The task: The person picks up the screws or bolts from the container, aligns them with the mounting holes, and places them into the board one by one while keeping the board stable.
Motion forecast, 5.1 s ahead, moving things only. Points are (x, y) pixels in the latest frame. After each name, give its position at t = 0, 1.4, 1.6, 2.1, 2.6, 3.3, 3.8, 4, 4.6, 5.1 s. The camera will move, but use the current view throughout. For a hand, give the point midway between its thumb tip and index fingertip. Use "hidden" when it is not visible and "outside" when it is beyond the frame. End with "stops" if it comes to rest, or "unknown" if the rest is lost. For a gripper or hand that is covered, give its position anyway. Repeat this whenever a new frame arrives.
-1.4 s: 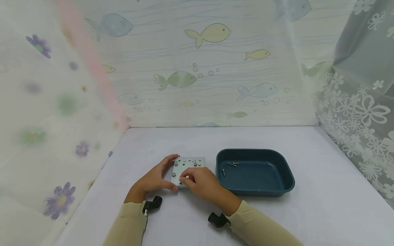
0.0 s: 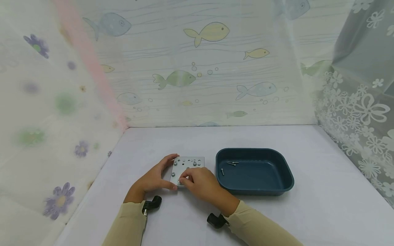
right hand: (178, 180) (179, 180) (180, 180) (183, 177) (197, 166) (213, 158) (225, 156) (229, 157) (232, 163) (232, 165)

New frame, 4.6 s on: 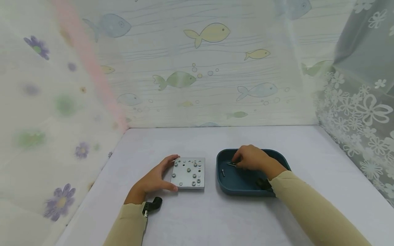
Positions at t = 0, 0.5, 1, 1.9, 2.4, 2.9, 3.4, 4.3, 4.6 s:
long silver screw: (231, 165) (233, 165) (230, 165) (227, 161) (223, 158) (218, 155) (213, 153) (197, 163) (184, 164)
right hand: (233, 164) (233, 166) (232, 167) (229, 162) (226, 158) (220, 156) (215, 153) (197, 162) (184, 162)

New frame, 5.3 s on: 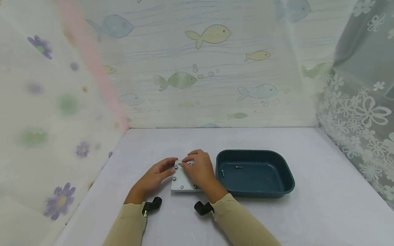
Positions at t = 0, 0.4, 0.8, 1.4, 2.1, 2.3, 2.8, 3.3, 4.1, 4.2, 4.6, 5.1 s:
silver socket-head screw: (239, 167) (239, 167) (239, 167) (239, 167) (239, 167) (239, 167) (238, 167) (237, 168) (233, 164) (232, 164) (230, 162) (222, 152)
right hand: (180, 163) (180, 165) (180, 166) (189, 154) (225, 155) (229, 160) (235, 168) (235, 170) (234, 170) (233, 169) (229, 161) (221, 152)

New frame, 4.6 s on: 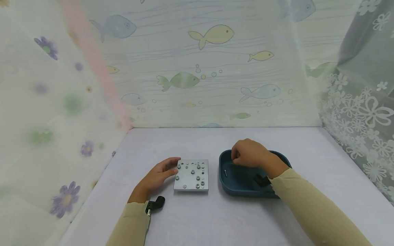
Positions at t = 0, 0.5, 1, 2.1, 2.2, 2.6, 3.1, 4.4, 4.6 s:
silver socket-head screw: (233, 162) (224, 152) (215, 146) (206, 158) (205, 158) (205, 164) stops
right hand: (231, 161) (223, 152) (214, 147) (204, 156) (204, 157) (204, 163) (203, 165) (220, 155) (230, 155)

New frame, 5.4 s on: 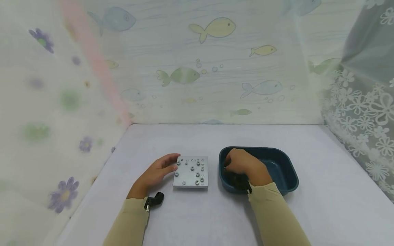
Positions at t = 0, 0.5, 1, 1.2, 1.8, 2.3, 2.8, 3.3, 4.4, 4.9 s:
short silver screw: (225, 169) (226, 170) (226, 171) (225, 171) hidden hidden hidden (229, 176) (229, 163) (225, 156)
right hand: (223, 168) (223, 171) (223, 172) (223, 172) (223, 173) (223, 174) (225, 176) (227, 175) (228, 162) (224, 155)

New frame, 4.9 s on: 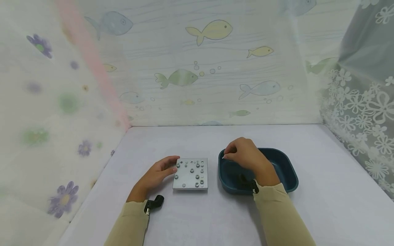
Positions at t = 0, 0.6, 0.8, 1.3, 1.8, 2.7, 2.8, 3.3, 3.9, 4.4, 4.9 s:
short silver screw: (223, 157) (215, 152) (207, 154) (196, 156) (191, 160) stops
right hand: (223, 156) (213, 152) (206, 154) (194, 156) (188, 157) (188, 162) (188, 163) (190, 161) (203, 161) (226, 170) (229, 181)

